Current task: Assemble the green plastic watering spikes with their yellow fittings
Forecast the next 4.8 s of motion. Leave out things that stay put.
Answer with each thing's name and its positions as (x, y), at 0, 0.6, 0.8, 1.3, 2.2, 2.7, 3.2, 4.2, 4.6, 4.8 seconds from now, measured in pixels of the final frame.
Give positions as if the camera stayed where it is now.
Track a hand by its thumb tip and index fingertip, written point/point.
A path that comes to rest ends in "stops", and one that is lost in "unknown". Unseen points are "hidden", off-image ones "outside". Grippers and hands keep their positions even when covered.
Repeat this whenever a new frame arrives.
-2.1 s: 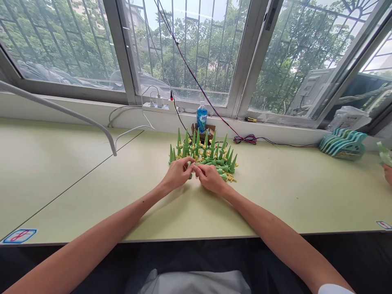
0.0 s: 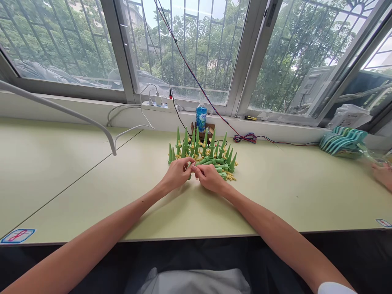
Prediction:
left hand: (194, 165)/(196, 166) (194, 165)/(196, 167) (194, 165)/(196, 167) (193, 164)/(196, 165) (194, 161)/(195, 164) (192, 157)/(193, 165) (194, 160)/(196, 159) stops
right hand: (193, 167)/(198, 179) (193, 167)/(197, 179) (193, 167)/(197, 179) (194, 165)/(200, 178) (194, 165)/(198, 178) (195, 163)/(197, 172) (195, 163)/(204, 173) (197, 161)/(203, 168) stops

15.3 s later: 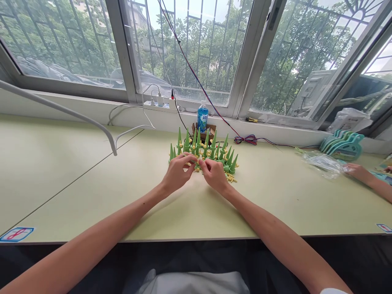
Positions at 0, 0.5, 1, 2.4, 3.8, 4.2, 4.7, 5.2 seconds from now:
right hand: (200, 160)/(209, 172) (200, 160)/(208, 174) (199, 160)/(204, 174) (199, 162)/(202, 176) (198, 162)/(202, 177) stops

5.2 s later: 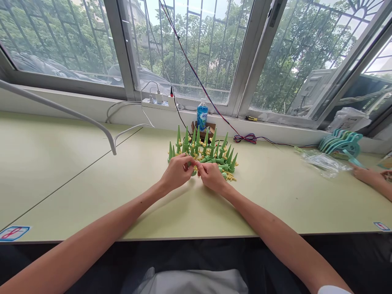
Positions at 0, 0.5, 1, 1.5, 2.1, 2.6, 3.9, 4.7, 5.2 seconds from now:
green plastic watering spike: (189, 167) (189, 168) (189, 168) (188, 168) (189, 167) (188, 166) (192, 164) (180, 157) (177, 155)
small yellow fitting: (197, 163) (197, 163) (196, 163) (197, 162) (197, 162) (197, 161) (199, 160) (185, 162) (183, 162)
left hand: (191, 166)/(197, 167) (191, 166)/(196, 168) (191, 167)/(196, 168) (192, 166)/(197, 167) (192, 166)/(196, 168) (193, 164)/(197, 165) (195, 165)/(202, 154) (182, 161)/(182, 162) (180, 158)/(181, 151)
right hand: (196, 162)/(200, 178) (196, 163)/(199, 178) (196, 162)/(200, 178) (197, 162)/(200, 178) (198, 161)/(203, 178) (198, 160)/(200, 176) (203, 157)/(207, 171) (207, 154)/(210, 166) (209, 153)/(213, 164)

